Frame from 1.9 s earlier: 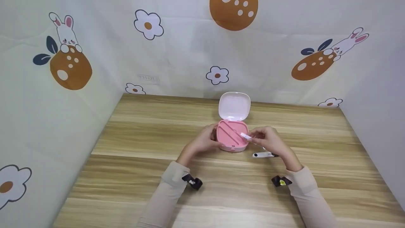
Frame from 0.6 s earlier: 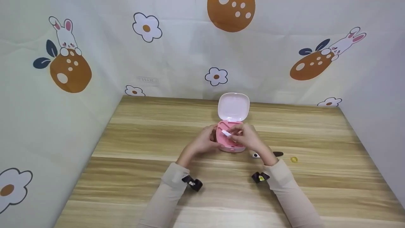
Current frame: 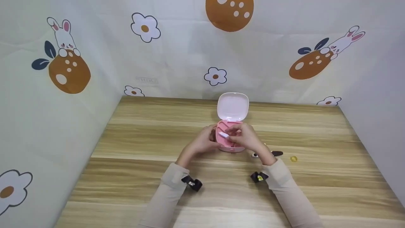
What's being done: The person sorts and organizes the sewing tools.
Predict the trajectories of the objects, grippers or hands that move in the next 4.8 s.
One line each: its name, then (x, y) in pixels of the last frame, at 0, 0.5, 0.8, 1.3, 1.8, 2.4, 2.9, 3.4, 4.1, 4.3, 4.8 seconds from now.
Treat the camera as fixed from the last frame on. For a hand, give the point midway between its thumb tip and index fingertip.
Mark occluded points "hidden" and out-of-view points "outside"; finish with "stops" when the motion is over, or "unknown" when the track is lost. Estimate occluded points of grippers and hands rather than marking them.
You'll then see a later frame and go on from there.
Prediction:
gold thimble ring: (294, 158) (294, 158) (294, 158) (294, 158) (294, 158) (294, 158) (294, 158) (295, 158) (294, 157) (293, 155) (291, 149)
right hand: (225, 138) (227, 140) (230, 140) (240, 141) (258, 144) (277, 149) (287, 160) (290, 160) (290, 160) (290, 158) (287, 153)

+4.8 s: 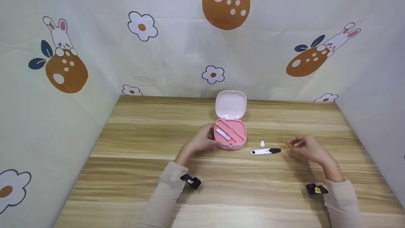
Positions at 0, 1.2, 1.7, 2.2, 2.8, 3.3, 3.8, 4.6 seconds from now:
gold thimble ring: (289, 146) (259, 136) (249, 134) (240, 132) (233, 131) (227, 131) (223, 133) (221, 136)
right hand: (285, 150) (255, 140) (246, 138) (238, 136) (231, 136) (225, 136) (222, 137) (220, 139)

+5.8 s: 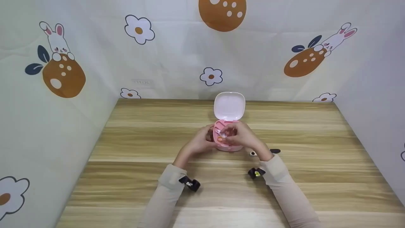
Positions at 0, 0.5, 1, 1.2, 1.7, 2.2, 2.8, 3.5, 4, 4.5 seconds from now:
right hand: (221, 139) (229, 137) (239, 138) (243, 139) (253, 142) (256, 146) (257, 152) (257, 156) (256, 155) (257, 150)

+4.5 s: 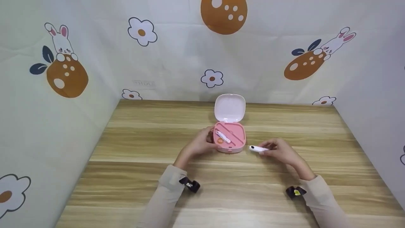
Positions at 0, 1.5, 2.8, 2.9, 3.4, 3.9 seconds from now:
white and black thread snips: (263, 150) (249, 136) (230, 132) stops
right hand: (257, 152) (243, 138) (225, 133) stops

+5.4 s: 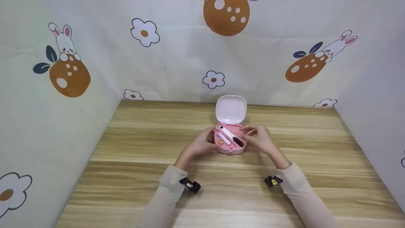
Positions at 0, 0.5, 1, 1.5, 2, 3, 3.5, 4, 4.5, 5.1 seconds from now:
white needle threader: (262, 148) (262, 148) (262, 148) (262, 148) (262, 148) (262, 148) (262, 148) (261, 148) (258, 145) (257, 141)
right hand: (239, 135) (248, 137) (258, 140) (260, 142) (261, 144) (262, 146) (262, 146) (263, 145) stops

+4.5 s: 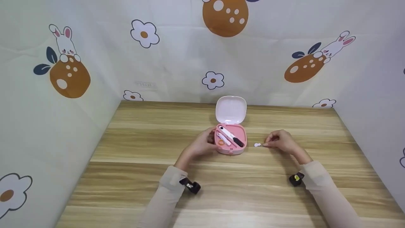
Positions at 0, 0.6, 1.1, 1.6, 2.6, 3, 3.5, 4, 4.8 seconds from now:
white needle threader: (258, 145) (257, 141) (257, 138) (255, 135) (242, 131) (238, 131) (235, 131) stops
right hand: (263, 146) (263, 143) (262, 140) (261, 138) (250, 133) (245, 133) stops

